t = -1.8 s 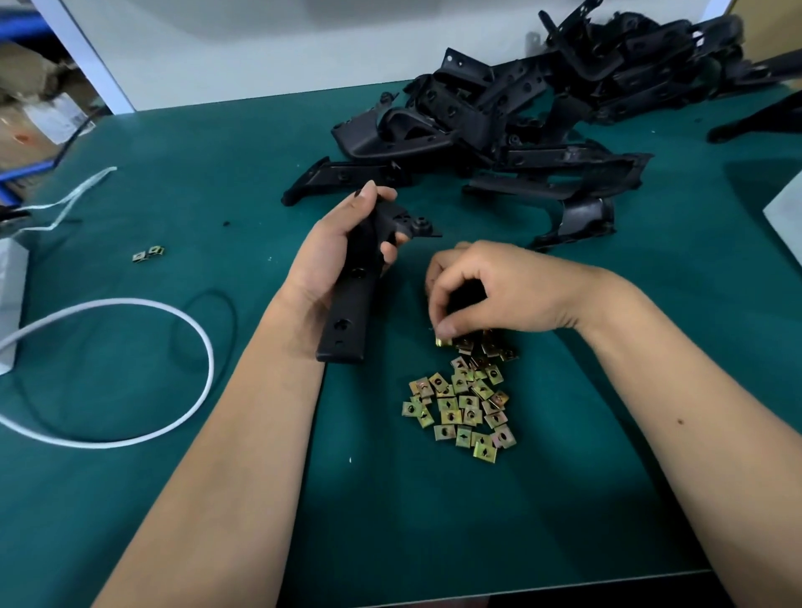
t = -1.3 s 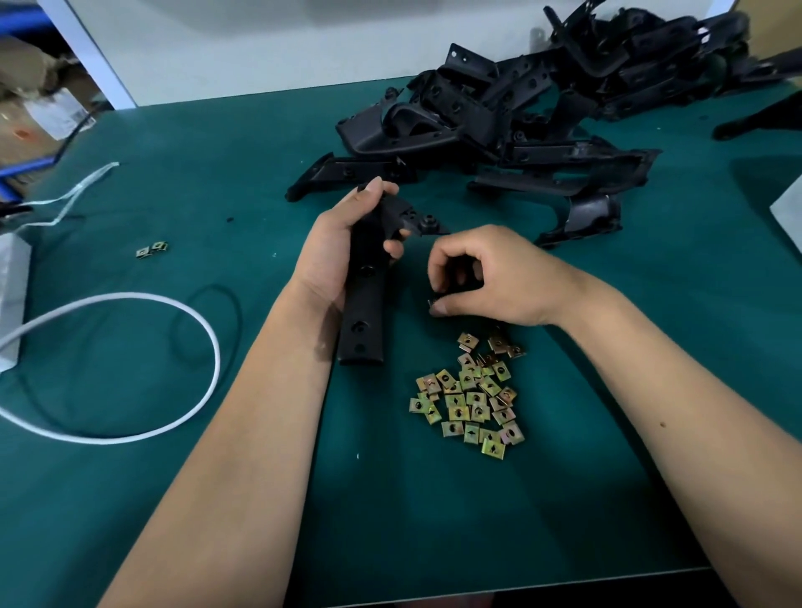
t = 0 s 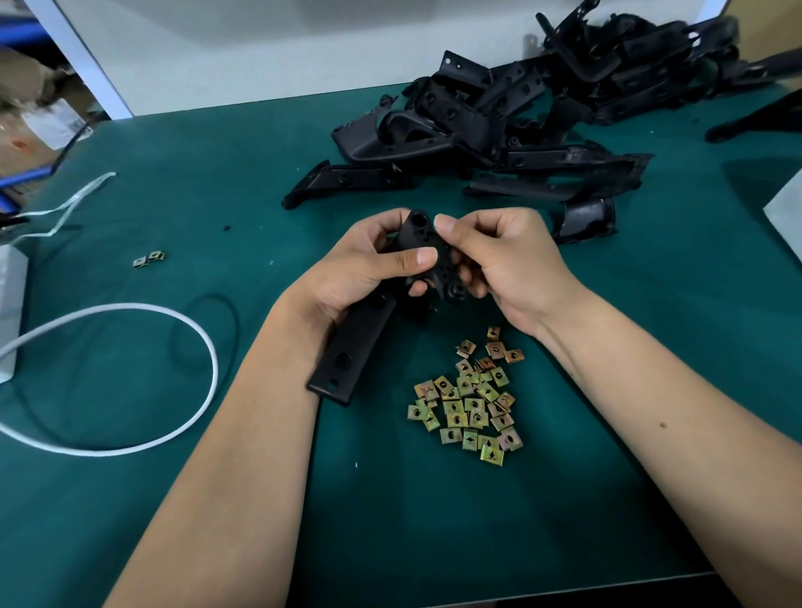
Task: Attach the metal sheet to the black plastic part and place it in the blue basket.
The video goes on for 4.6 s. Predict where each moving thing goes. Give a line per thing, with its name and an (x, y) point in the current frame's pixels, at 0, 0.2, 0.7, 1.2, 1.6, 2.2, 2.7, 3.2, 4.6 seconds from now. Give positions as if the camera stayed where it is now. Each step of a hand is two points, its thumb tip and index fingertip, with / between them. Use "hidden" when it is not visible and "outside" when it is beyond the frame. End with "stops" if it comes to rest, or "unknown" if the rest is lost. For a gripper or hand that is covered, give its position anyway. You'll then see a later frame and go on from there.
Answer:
black plastic bracket: (380, 301) (380, 301) (383, 304) (383, 299) (391, 299) (392, 296) (400, 295) (365, 259) (371, 287)
brass metal clip: (439, 243) (440, 232) (442, 234) (444, 234) (444, 232) (440, 231) (441, 228) (365, 193) (392, 212)
brass metal clip: (465, 349) (465, 349) (465, 349) (465, 349) (465, 349) (465, 349) (465, 349) (466, 347) (441, 230)
left hand: (434, 256)/(432, 238) (432, 255)/(433, 240) (438, 260)/(436, 246) (423, 231)/(427, 242) (429, 227)/(424, 239) (428, 227)/(424, 237) (430, 223)/(429, 231) (352, 191)/(363, 209) (417, 252)/(409, 232)
right hand: (439, 223)/(446, 250) (440, 218)/(448, 247) (442, 220)/(454, 247) (446, 215)/(461, 245) (445, 213)/(461, 246) (467, 197)/(448, 237) (466, 208)/(450, 238) (467, 354)/(445, 329) (445, 231)/(439, 226)

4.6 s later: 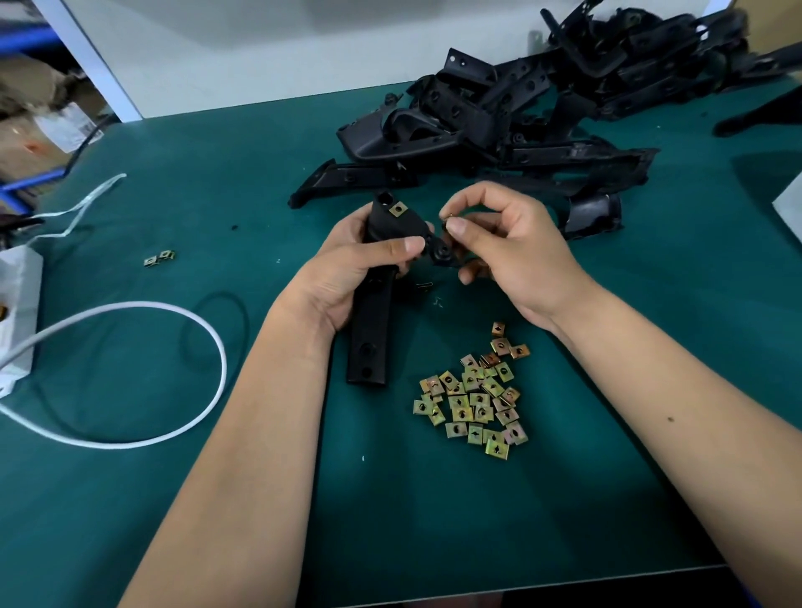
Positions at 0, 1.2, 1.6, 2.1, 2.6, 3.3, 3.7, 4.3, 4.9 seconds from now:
black plastic bracket: (377, 283) (370, 274) (373, 280) (372, 283) (378, 287) (393, 278) (396, 279) (709, 300) outside
brass metal clip: (397, 209) (396, 200) (405, 210) (409, 215) (422, 215) (418, 203) (419, 206) hidden hidden
brass metal clip: (446, 227) (445, 222) (439, 236) (442, 245) (443, 249) (444, 233) (446, 235) hidden hidden
left hand: (422, 249)/(414, 229) (401, 216)/(398, 202) (408, 223)/(407, 208) (413, 229)/(413, 214) (423, 229)/(421, 212) (423, 221)/(413, 202) (424, 224)/(414, 204) outside outside
right hand: (450, 228)/(444, 222) (452, 219)/(446, 235) (447, 229)/(445, 250) (446, 238)/(446, 257) (447, 243)/(458, 263) (428, 245)/(441, 243) (427, 245)/(446, 259) (783, 248)/(798, 209) outside

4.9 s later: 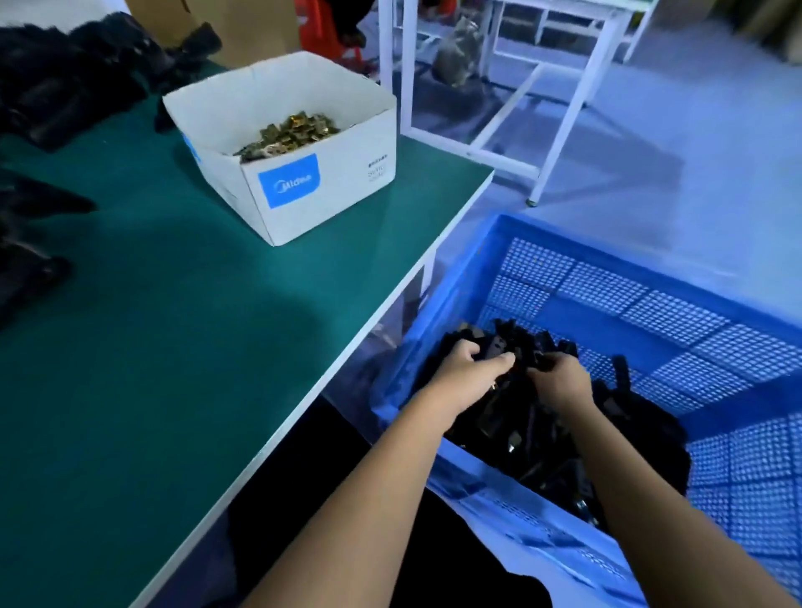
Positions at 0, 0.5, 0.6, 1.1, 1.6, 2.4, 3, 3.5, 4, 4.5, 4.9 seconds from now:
left hand: (513, 353)/(487, 351) (464, 256)/(468, 251) (417, 224)/(423, 220) outside outside outside outside outside outside outside outside
right hand: (527, 369)/(537, 366) (490, 264)/(488, 264) (429, 242)/(429, 247) outside outside outside outside outside outside outside outside

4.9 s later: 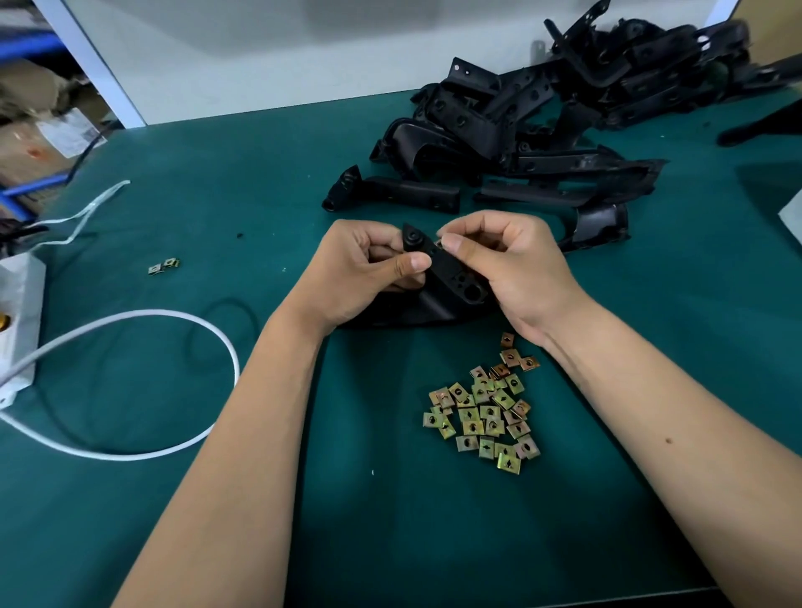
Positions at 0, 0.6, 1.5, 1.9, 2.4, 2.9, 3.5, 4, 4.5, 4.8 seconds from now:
wide black plastic bracket: (420, 288) (418, 290) (417, 285) (415, 286) (415, 284) (418, 278) (420, 273) stops
brass metal clip: (440, 241) (435, 246) (429, 236) (427, 240) (431, 239) (425, 232) (427, 238) stops
brass metal clip: (508, 340) (508, 340) (508, 340) (508, 340) (508, 340) (508, 340) (496, 325) (466, 235) (471, 239) (472, 244)
left hand: (425, 261)/(422, 264) (426, 258)/(424, 263) (416, 252)/(410, 261) (417, 250)/(413, 260) (424, 249)/(418, 255) (420, 240)/(400, 203) (456, 280)/(421, 222) (457, 298)/(428, 221) (457, 267)/(428, 226) (460, 270)/(431, 229)
right hand: (444, 243)/(442, 239) (445, 239)/(440, 232) (455, 230)/(437, 221) (451, 236)/(433, 230) (455, 230)/(433, 236) (472, 255)/(478, 279) (489, 332)/(492, 320) (475, 234)/(466, 231) (472, 227)/(470, 256) (471, 232)/(473, 258)

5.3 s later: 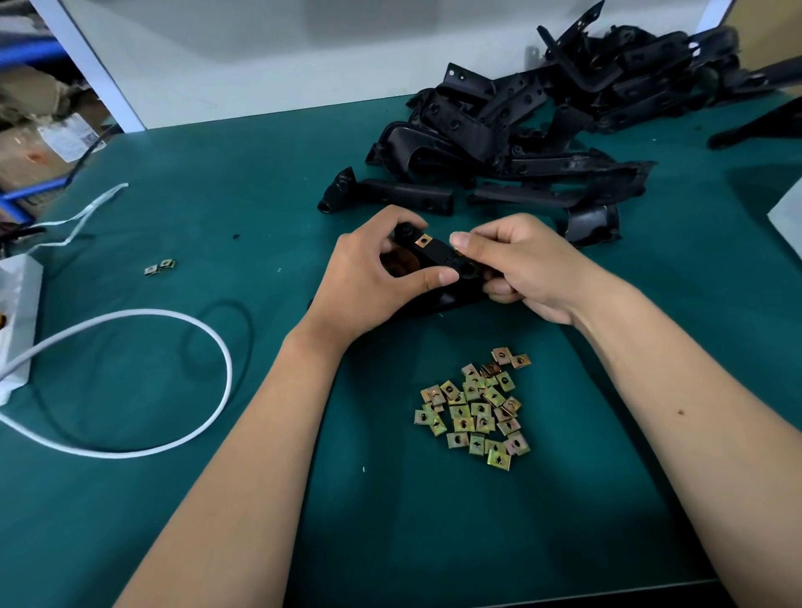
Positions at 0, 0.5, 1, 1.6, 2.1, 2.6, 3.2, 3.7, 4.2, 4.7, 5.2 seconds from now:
wide black plastic bracket: (417, 273) (418, 272) (417, 274) (420, 277) (418, 271) (407, 260) (408, 262) (466, 238) outside outside hidden
brass metal clip: (424, 241) (423, 240) (424, 241) (433, 245) (432, 240) (409, 221) (412, 223) (474, 200) hidden hidden hidden
brass metal clip: (456, 246) (461, 244) (463, 251) (470, 264) (465, 259) (445, 233) (446, 241) hidden hidden hidden hidden
left hand: (452, 269)/(422, 233) (450, 270)/(423, 232) (455, 269)/(424, 232) (463, 282)/(434, 231) (464, 276)/(432, 222) (443, 246)/(401, 198) (449, 253)/(407, 200) (494, 230)/(465, 164) outside outside outside
right hand: (453, 239)/(456, 267) (465, 230)/(474, 257) (462, 236)/(469, 266) (462, 250)/(475, 275) (459, 247)/(467, 272) (461, 225)/(445, 227) (459, 232)/(446, 244) (497, 209)/(507, 238) outside outside outside

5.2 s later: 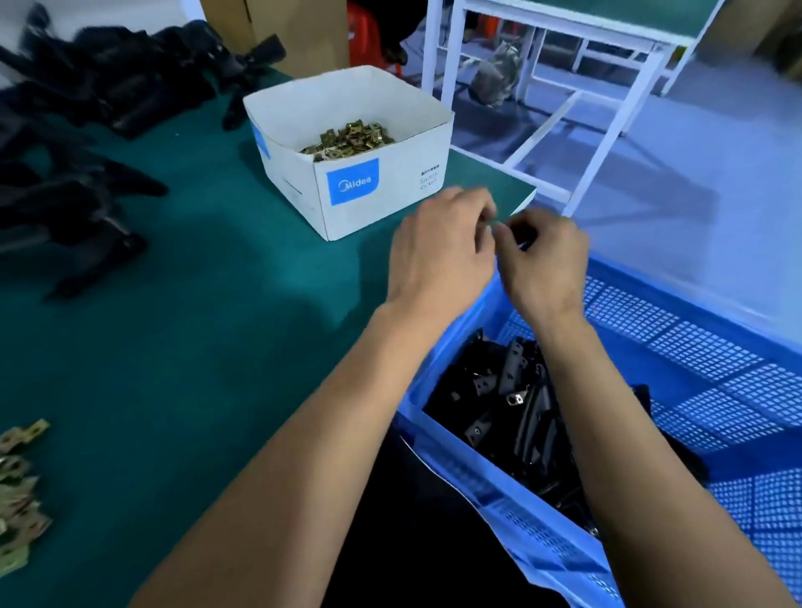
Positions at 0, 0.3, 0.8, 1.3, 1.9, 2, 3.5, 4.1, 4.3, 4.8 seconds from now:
left hand: (481, 226)/(486, 221) (231, 214)/(242, 201) outside outside outside outside outside outside outside outside
right hand: (503, 228)/(499, 238) (257, 218)/(254, 234) outside outside outside outside outside outside outside outside

